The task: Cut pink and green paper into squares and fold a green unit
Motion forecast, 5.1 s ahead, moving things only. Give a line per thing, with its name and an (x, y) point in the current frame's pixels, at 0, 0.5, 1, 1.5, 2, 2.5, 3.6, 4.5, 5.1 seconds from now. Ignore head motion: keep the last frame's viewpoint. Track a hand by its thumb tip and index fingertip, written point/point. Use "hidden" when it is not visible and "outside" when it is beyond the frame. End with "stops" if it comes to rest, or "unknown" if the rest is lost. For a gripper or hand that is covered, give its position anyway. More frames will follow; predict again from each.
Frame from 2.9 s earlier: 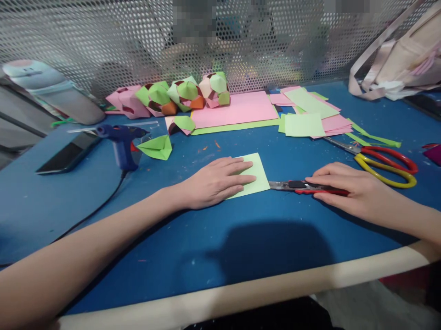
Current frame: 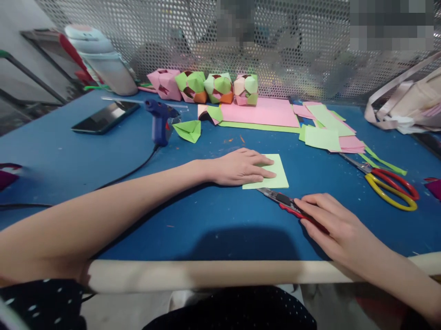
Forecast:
red and black utility knife: (292, 207) (282, 205) (281, 207) (329, 174) (338, 178) (347, 181) stops
light green paper square: (269, 173) (269, 172) (270, 173) (271, 174) (266, 164) (265, 153) (269, 156) (285, 164) (285, 164)
light green paper square: hidden hidden hidden (270, 172) (266, 163) (265, 151) (270, 154) (281, 142) (326, 133)
left hand: (261, 181)/(275, 178) (261, 181)/(275, 177) (261, 181)/(274, 177) (260, 196)/(264, 175) (255, 174)/(254, 177) (251, 162)/(253, 165) (252, 163)/(253, 164) (256, 163)/(259, 161) (257, 165)/(257, 164)
right hand: (306, 219)/(290, 202) (298, 220)/(283, 202) (302, 219)/(285, 203) (337, 181)/(329, 169) (276, 177)/(272, 162) (278, 168)/(271, 169) (290, 161)/(285, 163) (314, 149)/(295, 149) (349, 138)/(338, 131)

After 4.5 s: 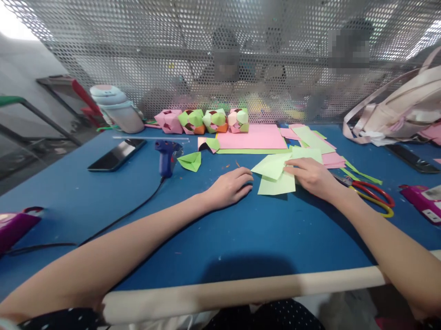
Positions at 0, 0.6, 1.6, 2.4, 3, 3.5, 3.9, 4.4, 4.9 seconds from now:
light green paper square: (277, 184) (277, 184) (268, 164) (270, 167) (250, 161) (253, 170) (256, 170) (255, 170) (257, 150)
light green paper square: (271, 165) (310, 153) (310, 157) stops
left hand: (251, 186)/(254, 183) (252, 188)/(252, 186) (248, 174)/(251, 171) (267, 169)/(269, 156) (243, 155)/(238, 152) (246, 162)/(244, 165) (242, 164)/(246, 165) (241, 163)/(244, 163) (237, 150)/(245, 149)
right hand: (299, 170)/(284, 171) (329, 156)/(319, 151) (274, 178)/(271, 180) (267, 191)/(261, 189) (288, 178)/(283, 171) (261, 164)/(261, 165) (263, 162)/(264, 165) (262, 164)/(262, 164) (266, 159)/(269, 155)

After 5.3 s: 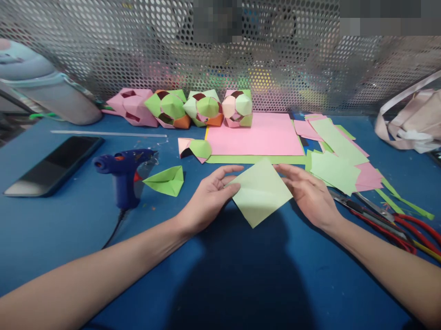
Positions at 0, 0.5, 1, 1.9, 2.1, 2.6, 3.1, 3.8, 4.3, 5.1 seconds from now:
light green paper square: (260, 192) (257, 203) (253, 207) (247, 208) (248, 209) (248, 209) (249, 209) (249, 208) (249, 208) (253, 200)
left hand: (245, 183)/(244, 170) (236, 186)/(243, 191) (231, 195)/(239, 197) (228, 195)/(236, 195) (231, 192)/(236, 194) (231, 193)/(237, 197) (233, 192)/(235, 197) (232, 192)/(234, 196) (233, 192)/(235, 196) (276, 250)/(262, 203)
right hand: (288, 181)/(278, 168) (275, 194)/(270, 195) (274, 201)/(259, 198) (265, 221)/(249, 215) (265, 221)/(249, 215) (266, 224)/(255, 223) (264, 224)/(258, 225) (264, 223)/(258, 221) (265, 229)/(257, 223) (265, 233)/(255, 218)

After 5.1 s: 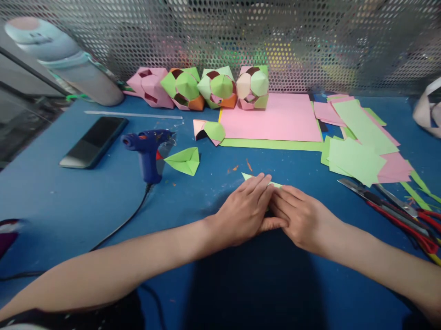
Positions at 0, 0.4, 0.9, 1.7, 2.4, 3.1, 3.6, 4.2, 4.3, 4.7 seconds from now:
light green paper square: (265, 183) (266, 193) (267, 194) (272, 190) (270, 182) (274, 194) (267, 195) stops
left hand: (285, 231)/(274, 187) (274, 222)/(260, 182) (271, 219)/(264, 182) (267, 192)/(260, 184) (258, 168)/(253, 170) (254, 175)/(256, 179) (252, 175)/(256, 179) stops
right hand: (276, 215)/(266, 201) (278, 215)/(268, 203) (280, 208)/(276, 189) (308, 178)/(299, 169) (290, 183)/(293, 151) (296, 184)/(284, 189) (281, 200)/(267, 195) (279, 202)/(266, 199) stops

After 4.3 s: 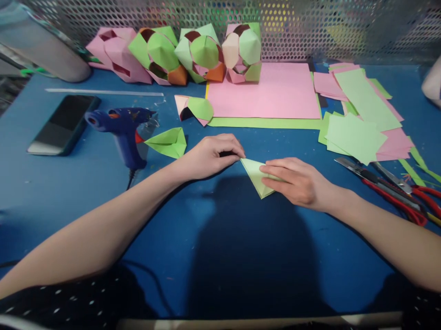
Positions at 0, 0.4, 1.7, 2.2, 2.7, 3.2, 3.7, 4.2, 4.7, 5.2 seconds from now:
left hand: (242, 158)/(246, 162) (243, 159)/(246, 163) (241, 158)/(246, 162) (245, 163)/(253, 166) (246, 166)/(237, 170) (261, 205)/(261, 203) (277, 230)/(266, 202) (281, 235)/(271, 207) (279, 239)/(262, 213) (279, 239)/(265, 204)
right hand: (271, 185)/(259, 181) (271, 186)/(259, 184) (277, 193)/(263, 189) (273, 200)/(265, 191) (273, 198)/(264, 190) (273, 199)/(262, 187) (284, 188)/(276, 176) (255, 232)/(244, 178) (247, 206)/(233, 165) (309, 230)/(299, 181)

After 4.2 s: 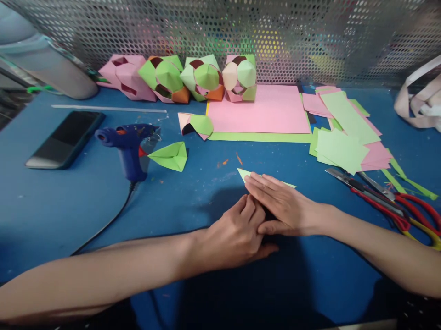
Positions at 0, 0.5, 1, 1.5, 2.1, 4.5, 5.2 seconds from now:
scissors with red and yellow handles: (401, 204) (401, 204) (401, 204) (401, 204) (401, 204) (388, 218) (369, 218)
light green paper square: (258, 182) (254, 193) (263, 187) (258, 182) (263, 189) (270, 173) (275, 180)
left hand: (278, 244)/(268, 216) (276, 248)/(259, 222) (276, 248)/(262, 214) (270, 216)/(268, 203) (262, 207)/(252, 191) (272, 176)/(267, 164) (276, 181)/(280, 169)
right hand: (253, 241)/(242, 188) (245, 215)/(231, 176) (305, 238)/(293, 190) (277, 215)/(269, 189) (275, 217)/(279, 188) (338, 211)/(328, 192) (322, 216)/(312, 204)

